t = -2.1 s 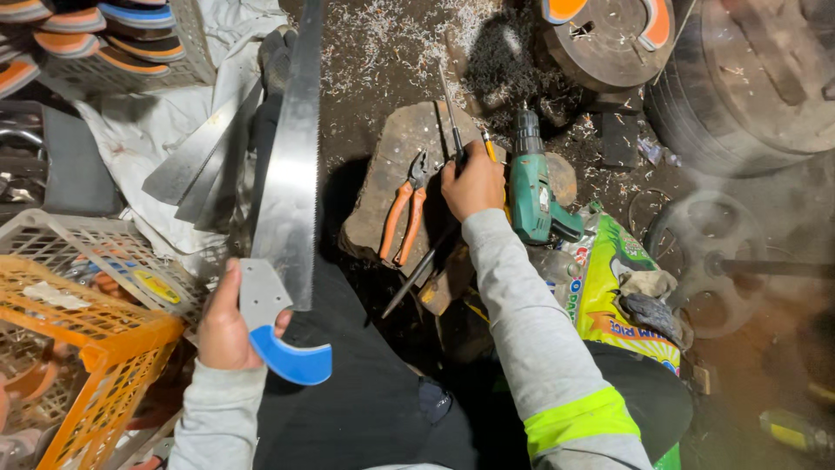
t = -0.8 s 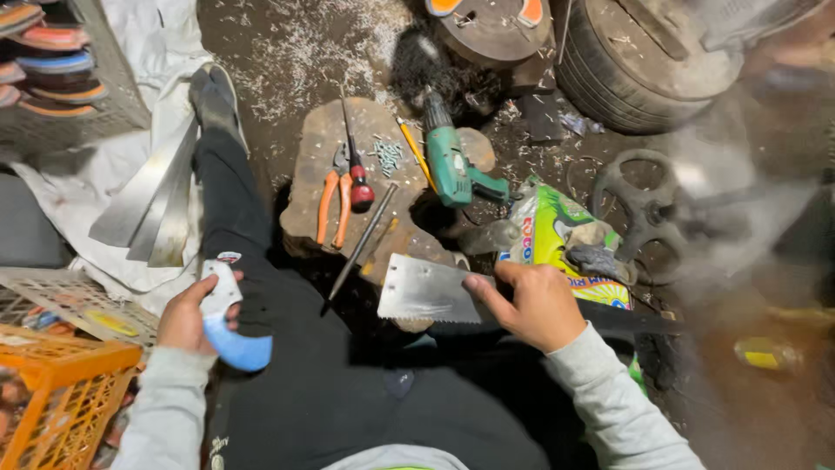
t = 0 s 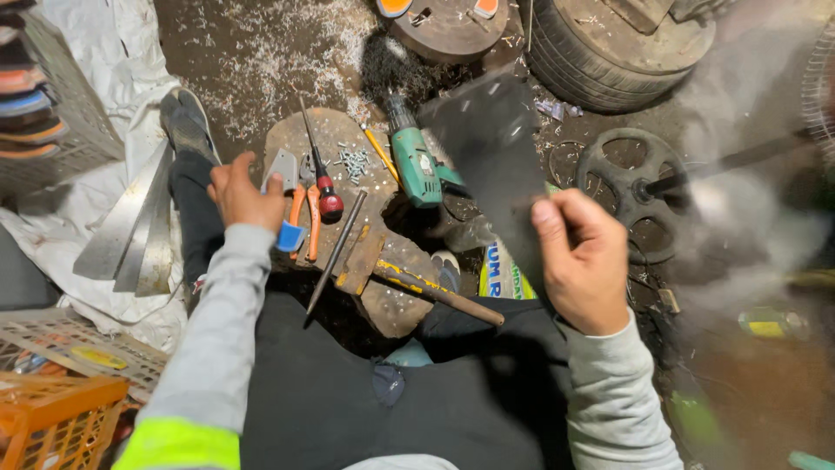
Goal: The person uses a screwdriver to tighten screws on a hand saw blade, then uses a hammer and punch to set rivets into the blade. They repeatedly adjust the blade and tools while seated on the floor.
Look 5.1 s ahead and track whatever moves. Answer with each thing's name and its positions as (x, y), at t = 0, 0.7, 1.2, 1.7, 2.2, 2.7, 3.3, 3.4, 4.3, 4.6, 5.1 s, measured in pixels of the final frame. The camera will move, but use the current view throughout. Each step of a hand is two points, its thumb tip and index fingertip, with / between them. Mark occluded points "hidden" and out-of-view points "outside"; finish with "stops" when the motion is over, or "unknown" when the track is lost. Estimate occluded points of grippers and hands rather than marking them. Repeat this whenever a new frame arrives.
steel saw blade with holes: (505, 183) (299, 303) (338, 313) (339, 308) (366, 280) (333, 300) (331, 294) (331, 296) (313, 329) stops
yellow-handled sledge hammer: (391, 273) (397, 269) (487, 211) (485, 247) (476, 243) (481, 225) (481, 228) (475, 231) (482, 233) (488, 230) (481, 231)
long steel punch: (335, 255) (335, 255) (335, 255) (335, 255) (368, 222) (268, 354) (259, 339) (259, 340) (381, 209) (386, 216) (385, 220)
left hand: (283, 176)/(262, 154) (270, 371)/(257, 304) (327, 361)/(308, 322) (328, 302)/(308, 289) (366, 230)/(356, 214) (315, 349)/(310, 295) (317, 330)/(310, 284) (321, 328)/(311, 282) (399, 185)/(402, 227) (405, 192)/(406, 230) (406, 199)/(405, 238)
right hand: (538, 204)/(536, 217) (407, 289)/(423, 269) (471, 272)/(481, 259) (470, 277)/(471, 275) (465, 272)/(469, 267) (467, 267)/(480, 258) (463, 270)/(467, 278) (460, 273)/(463, 275) (470, 277)/(480, 269) (472, 272)/(475, 282) (468, 276)/(482, 267)

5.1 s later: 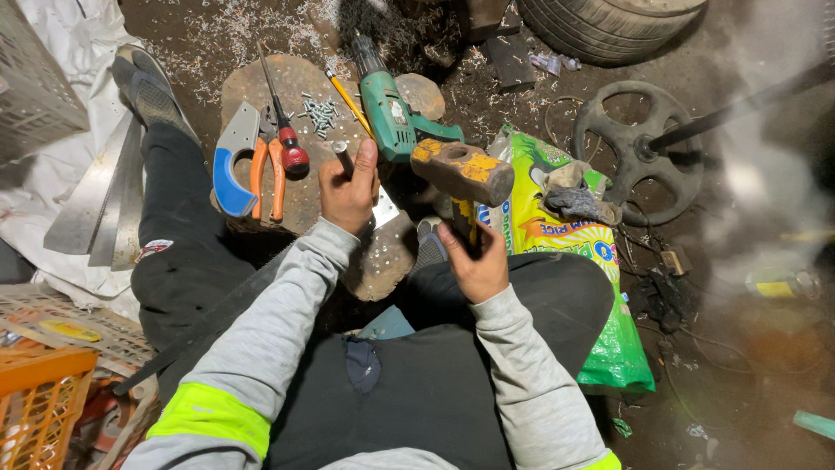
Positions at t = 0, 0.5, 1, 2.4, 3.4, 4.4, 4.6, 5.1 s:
yellow-handled sledge hammer: (463, 189) (462, 189) (464, 187) (466, 188) (496, 156) (638, 240) (573, 297) (501, 309)
long steel punch: (348, 170) (349, 171) (355, 172) (362, 175) (393, 199) (377, 165) (347, 166) (360, 175)
left hand: (370, 145)/(372, 190) (370, 146)/(372, 192) (377, 148)/(374, 194) (386, 155)/(381, 198) (414, 178)/(403, 200) (400, 156)/(390, 174) (368, 152)/(359, 189) (383, 155)/(377, 194)
right hand: (443, 232)/(460, 224) (441, 231)/(447, 235) (442, 229)/(446, 237) (444, 229)/(448, 239) (493, 225)/(490, 236) (616, 320)/(604, 353) (576, 359)/(565, 385) (511, 357)/(494, 366)

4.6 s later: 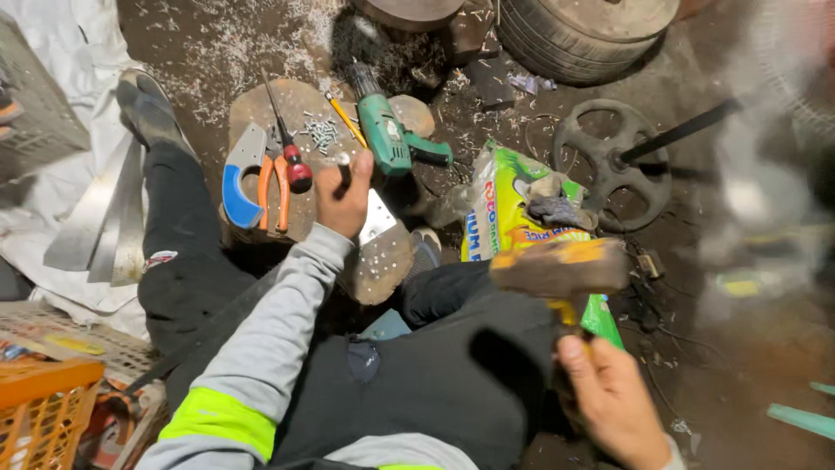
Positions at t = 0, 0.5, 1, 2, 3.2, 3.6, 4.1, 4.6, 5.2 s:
steel saw blade with holes: (258, 292) (258, 292) (258, 292) (258, 292) (311, 271) (309, 269) (296, 266) (278, 235) (258, 227)
yellow-handled sledge hammer: (561, 287) (495, 304) (581, 180) (405, 214) (398, 184) (379, 204) (400, 207) (395, 203) (361, 238)
long steel punch: (346, 176) (359, 184) (392, 199) (361, 175) (267, 275) (268, 276) (255, 278) (224, 280) (262, 316)
left hand: (365, 162)/(358, 197) (381, 165)/(375, 201) (407, 183)/(399, 202) (382, 157)/(379, 189) (303, 273)/(290, 265) (298, 271)/(288, 268) (282, 273)/(271, 274) (235, 283)/(244, 271) (255, 289)/(265, 324)
right hand: (566, 343)/(558, 369) (508, 346)/(492, 357) (570, 272)/(562, 284) (409, 245)/(421, 252) (399, 230)/(414, 227) (382, 235)/(399, 234) (403, 233)/(415, 237) (399, 232)/(417, 242) (378, 262)/(393, 247)

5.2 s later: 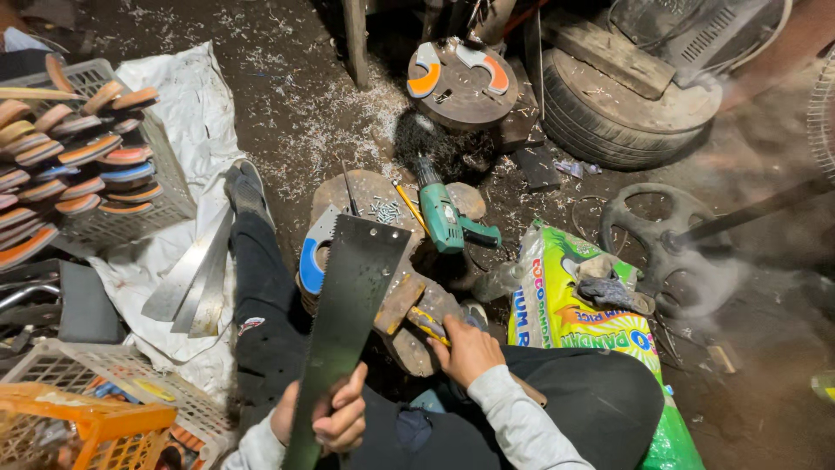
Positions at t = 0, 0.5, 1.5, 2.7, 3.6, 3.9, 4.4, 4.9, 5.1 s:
steel saw blade with holes: (346, 313) (355, 327) (356, 336) (339, 358) stops
yellow-handled sledge hammer: (417, 317) (420, 319) (419, 320) (535, 265) (517, 269) (519, 269) (515, 272) (522, 268) (569, 261)
long steel punch: (333, 392) hidden hidden (307, 328) (400, 271) (402, 272) (414, 276) (428, 284) (436, 286)
left hand: (330, 365)/(335, 400) (335, 376)/(347, 423) (340, 370)/(355, 426) (327, 322)/(318, 317) (417, 244)/(412, 282) (420, 247)/(414, 285) (436, 258)/(428, 294) (452, 266)/(439, 296) (459, 274)/(444, 297)
right hand: (432, 342)/(447, 328) (431, 344)/(449, 330) (430, 344)/(449, 334) (528, 297)/(529, 314) (515, 303)/(520, 316) (516, 303)/(522, 317) (514, 309)/(520, 322) (519, 305)/(523, 318) (575, 319)/(557, 297)

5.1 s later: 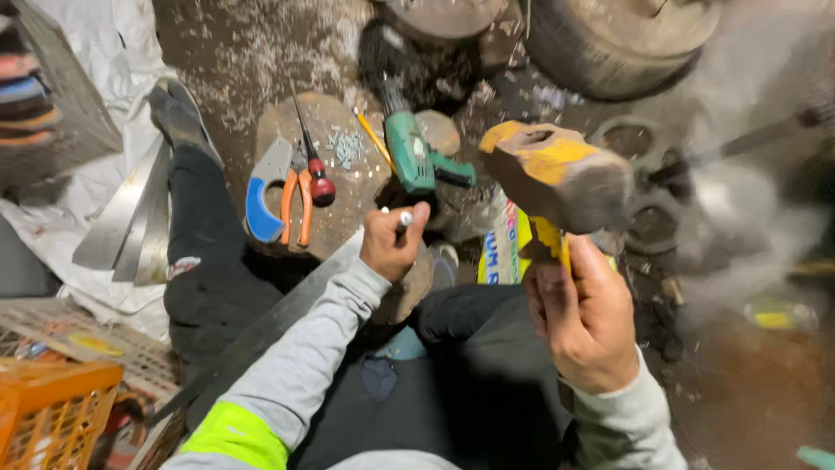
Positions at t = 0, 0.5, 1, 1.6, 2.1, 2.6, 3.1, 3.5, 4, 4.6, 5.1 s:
steel saw blade with holes: (280, 313) (280, 313) (280, 313) (319, 290) (336, 292) (338, 286) (343, 280) (342, 284) (312, 286) (386, 214) (386, 214)
yellow-handled sledge hammer: (551, 202) (488, 223) (505, 322) (474, 333) (468, 302) (414, 247) (432, 219) (409, 234) (475, 223) (473, 223) (467, 222)
long steel punch: (401, 227) (386, 231) (259, 293) (253, 327) (260, 343) (258, 339) (258, 333) (258, 332) (232, 312) (349, 198) (347, 186)
left hand: (426, 214)/(409, 240) (414, 213)/(411, 225) (306, 263)/(302, 254) (286, 309)/(283, 297) (304, 335)/(330, 286) (305, 331)/(341, 278) (308, 321)/(343, 271) (309, 330)/(338, 274) (287, 285)/(274, 282) (365, 158)/(364, 200) (354, 144)/(355, 193)
right hand: (552, 268)/(533, 243) (507, 295)/(507, 301) (506, 365)/(501, 376) (476, 372)/(487, 388) (472, 339)/(481, 354) (415, 275)/(419, 260) (435, 249)/(446, 253) (418, 261)/(434, 262) (474, 257)/(471, 256) (473, 256)/(476, 271) (468, 254)/(477, 274)

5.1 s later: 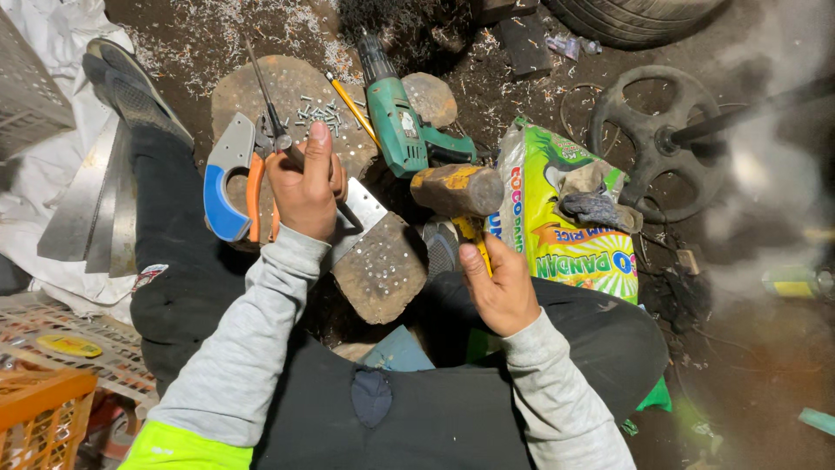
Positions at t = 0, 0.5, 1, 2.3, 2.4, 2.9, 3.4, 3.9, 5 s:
steel saw blade with holes: (350, 222) (350, 222) (350, 222) (292, 272) (298, 274) (311, 285) (315, 282) (240, 317) (558, 346)
yellow-handled sledge hammer: (462, 209) (454, 213) (734, 107) (453, 311) (450, 309) (421, 227) (387, 229) (392, 225) (392, 255)
long steel punch: (313, 178) (326, 174) (377, 205) (245, 301) (246, 303) (219, 353) (222, 344) (197, 383) (323, 231)
left hand: (317, 125)/(324, 184) (348, 142)/(347, 194) (401, 172)/(391, 200) (267, 302)/(253, 285) (262, 310)/(253, 292) (271, 333)/(308, 272) (273, 329)/(307, 266) (210, 391)/(215, 350) (329, 248)/(309, 202)
right hand: (463, 248)/(474, 268) (455, 252)/(471, 271) (638, 286)/(605, 276) (462, 351)/(471, 367) (458, 350)/(470, 367) (424, 272)/(437, 267) (394, 257)/(409, 245) (401, 251)/(426, 244) (603, 309)/(577, 281)

